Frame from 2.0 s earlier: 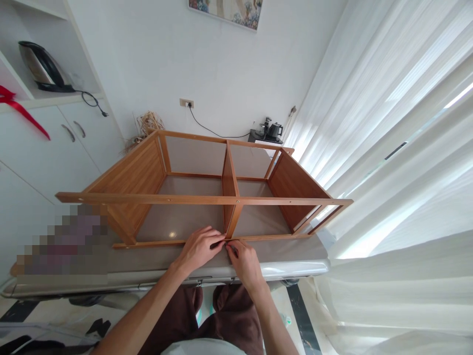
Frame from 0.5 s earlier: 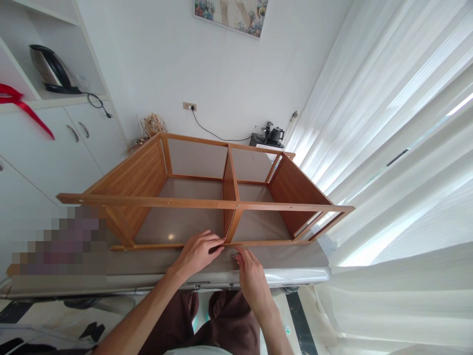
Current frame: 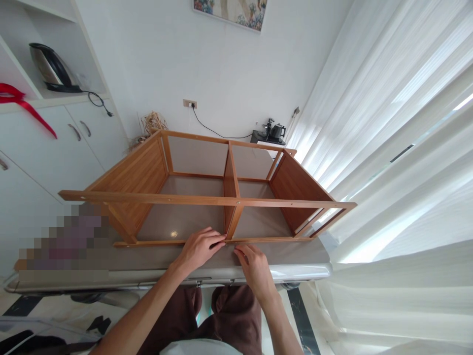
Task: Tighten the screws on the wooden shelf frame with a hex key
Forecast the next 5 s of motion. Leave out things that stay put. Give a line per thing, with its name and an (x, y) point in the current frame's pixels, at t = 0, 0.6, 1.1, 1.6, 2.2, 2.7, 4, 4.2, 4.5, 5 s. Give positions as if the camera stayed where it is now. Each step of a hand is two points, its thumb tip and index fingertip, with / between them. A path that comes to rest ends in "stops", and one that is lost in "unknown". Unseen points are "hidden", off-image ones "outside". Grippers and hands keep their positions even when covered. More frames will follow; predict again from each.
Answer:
small metal hex key: (235, 250) (228, 246) stops

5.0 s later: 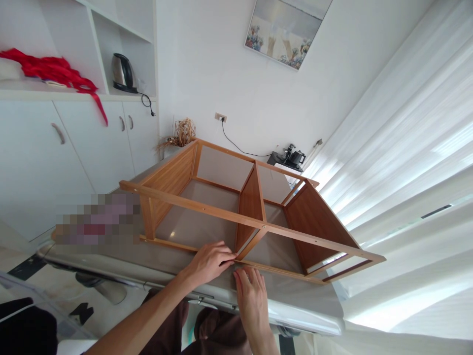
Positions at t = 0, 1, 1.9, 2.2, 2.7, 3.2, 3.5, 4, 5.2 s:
right hand: (241, 275)/(237, 278) (239, 274)/(234, 276) (240, 276)/(237, 272) (237, 277)/(236, 274) (237, 277)/(235, 272) (236, 274)/(234, 277) (236, 271)/(236, 280) (240, 271)/(239, 271) (243, 272)/(243, 271)

